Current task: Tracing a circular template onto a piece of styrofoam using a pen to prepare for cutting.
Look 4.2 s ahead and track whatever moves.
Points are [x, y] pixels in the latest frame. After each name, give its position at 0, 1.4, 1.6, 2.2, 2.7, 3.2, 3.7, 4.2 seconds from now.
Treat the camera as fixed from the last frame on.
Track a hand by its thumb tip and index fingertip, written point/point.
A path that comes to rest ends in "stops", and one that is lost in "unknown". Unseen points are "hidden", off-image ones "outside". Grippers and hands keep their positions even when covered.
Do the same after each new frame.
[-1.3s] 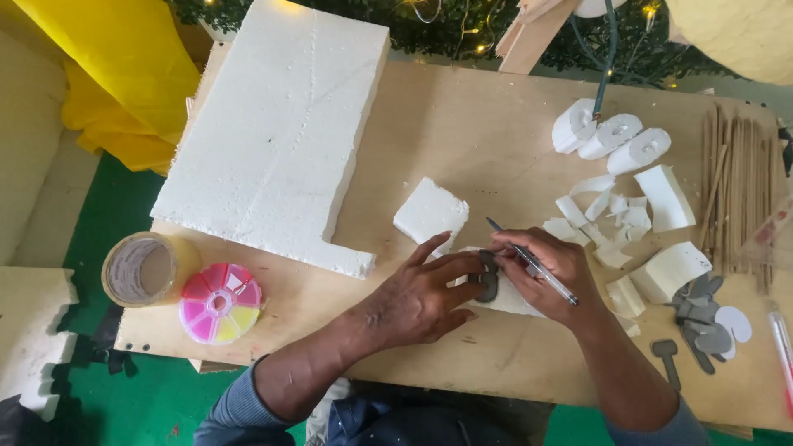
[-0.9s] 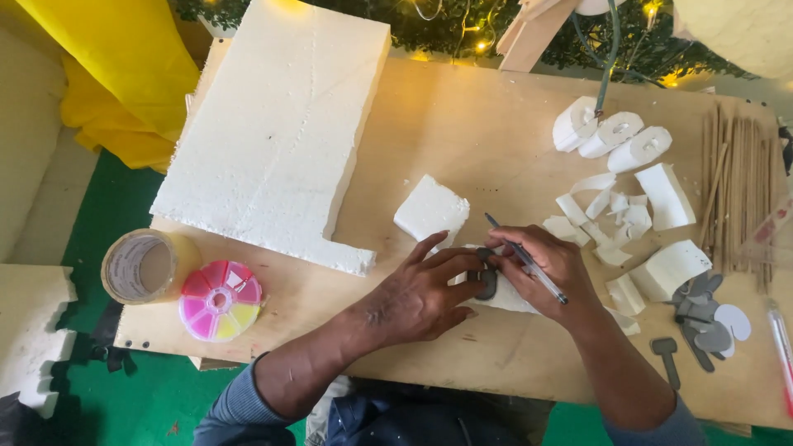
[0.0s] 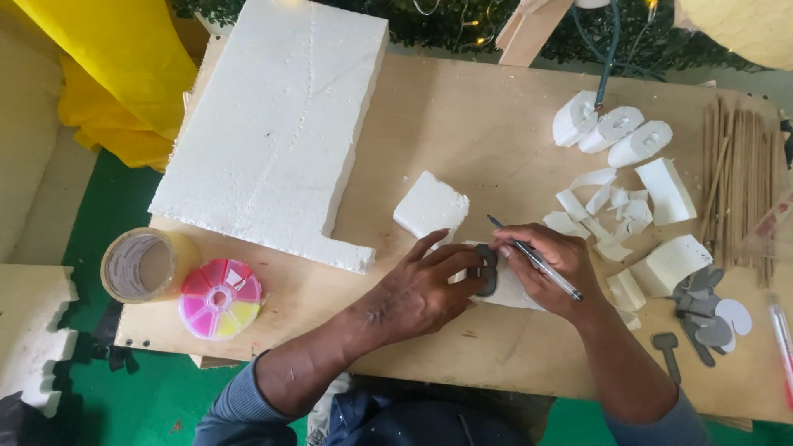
clear ballpoint pen with black grip: [535, 259] [560, 241] [542, 239] [536, 231] [537, 230] [539, 232] [542, 230] [534, 244]
left hand: [467, 299]/[485, 286] [461, 320]/[475, 292] [458, 322]/[478, 292] [457, 326]/[480, 291] stops
right hand: [507, 247]/[497, 236] [524, 245]/[510, 238] [508, 250]/[493, 246] [504, 244]/[493, 244] [505, 241]/[495, 245] [505, 239]/[495, 242] [512, 239]/[498, 240] [494, 256]/[486, 256]

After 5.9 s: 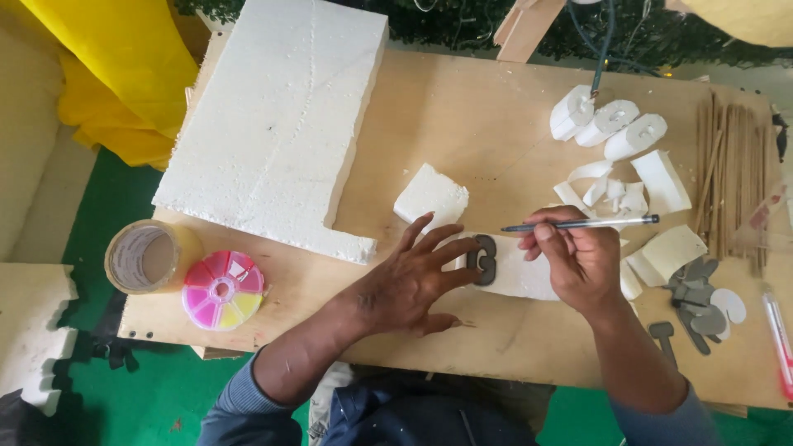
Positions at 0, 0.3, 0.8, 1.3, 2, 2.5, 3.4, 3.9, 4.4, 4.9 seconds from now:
clear ballpoint pen with black grip: [580, 224] [543, 260] [532, 268] [528, 269] [527, 274] [524, 282] [529, 296] [535, 297] [542, 299] [560, 288]
left hand: [454, 323]/[479, 282] [454, 320]/[478, 283] [450, 308]/[471, 249] [446, 304]/[474, 234] [446, 307]/[478, 242] [438, 300]/[474, 264] [434, 298]/[473, 275] stops
right hand: [540, 226]/[526, 225] [509, 262]/[496, 252] [496, 265]/[485, 260] [491, 266]/[483, 262] [491, 268]/[482, 267] [488, 272]/[480, 275] [492, 285]/[486, 291] [502, 284]/[496, 292] [505, 286]/[500, 291] [523, 278]/[515, 286]

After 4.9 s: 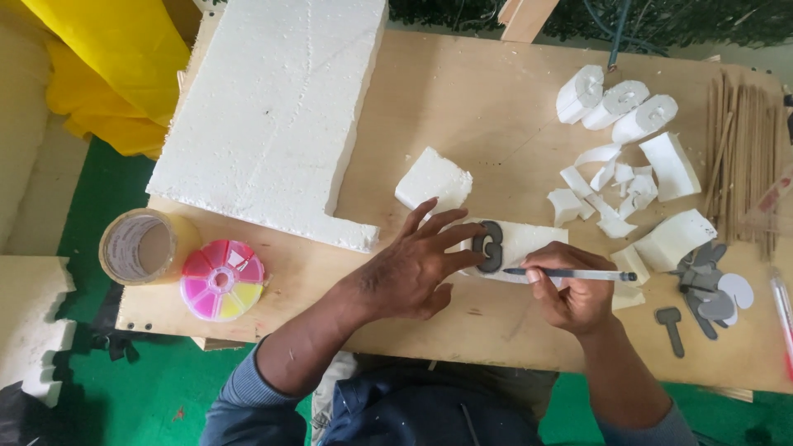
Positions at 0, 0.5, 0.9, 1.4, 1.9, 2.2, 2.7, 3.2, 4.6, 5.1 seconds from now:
clear ballpoint pen with black grip: [570, 274] [568, 243] [570, 241] [571, 241] [574, 240] [570, 241] [569, 239] [565, 245] [562, 248] [557, 251]
right hand: [532, 263]/[523, 272] [532, 239]/[523, 244] [538, 237]/[528, 244] [538, 236]/[528, 243] [541, 236]/[531, 242] [539, 243]/[531, 250] [538, 242]/[531, 250] [525, 239]/[519, 242] [527, 238]/[520, 243] [520, 240]/[514, 241]

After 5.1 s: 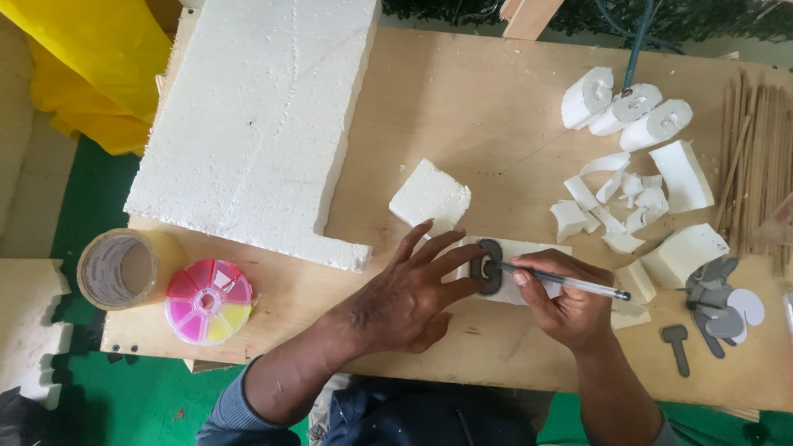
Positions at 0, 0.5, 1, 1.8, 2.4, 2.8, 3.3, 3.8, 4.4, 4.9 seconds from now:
clear ballpoint pen with black grip: [561, 280] [566, 271] [561, 295] [559, 298] [565, 289] [561, 299] stops
right hand: [521, 267]/[515, 267] [525, 263]/[518, 263] [520, 274]/[515, 274] [515, 277]/[509, 277] [522, 269]/[517, 271] [516, 277]/[512, 283] [516, 275]/[514, 276] [518, 279]/[511, 285] stops

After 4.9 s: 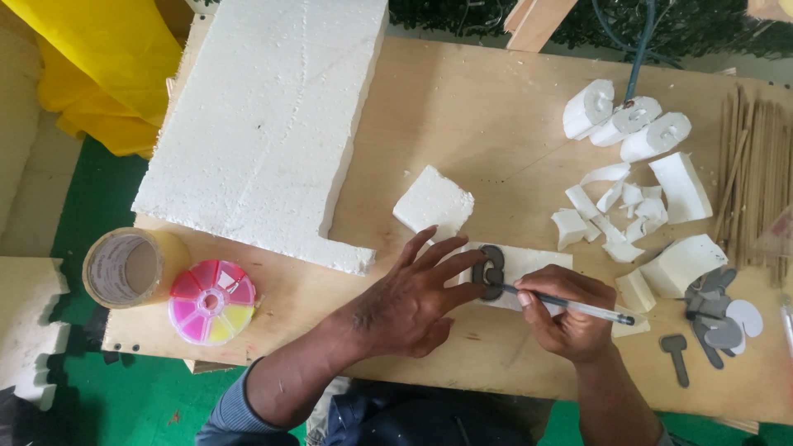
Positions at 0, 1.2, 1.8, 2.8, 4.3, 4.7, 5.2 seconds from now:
clear ballpoint pen with black grip: [565, 304] [565, 300] [566, 287] [566, 287] [568, 291] [564, 293] [567, 298]
right hand: [523, 284]/[516, 292] [520, 283]/[515, 286] [526, 273]/[518, 277] [525, 273]/[521, 277] [529, 273]/[521, 276] [522, 276]/[518, 276] [523, 282]/[517, 288]

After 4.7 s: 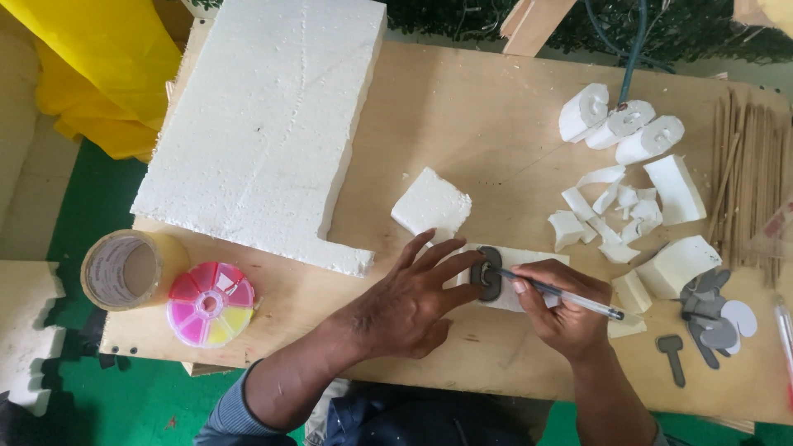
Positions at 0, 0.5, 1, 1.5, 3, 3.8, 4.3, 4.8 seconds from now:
clear ballpoint pen with black grip: [561, 294] [564, 298] [565, 289] [566, 291] [562, 261] [561, 257] [572, 260] [584, 272]
right hand: [520, 277]/[515, 277] [521, 283]/[515, 289] [528, 274]/[521, 276] [526, 274]/[519, 277] [530, 260]/[524, 246] [529, 257]/[527, 249] [539, 257]/[538, 251] [552, 265]/[548, 267]

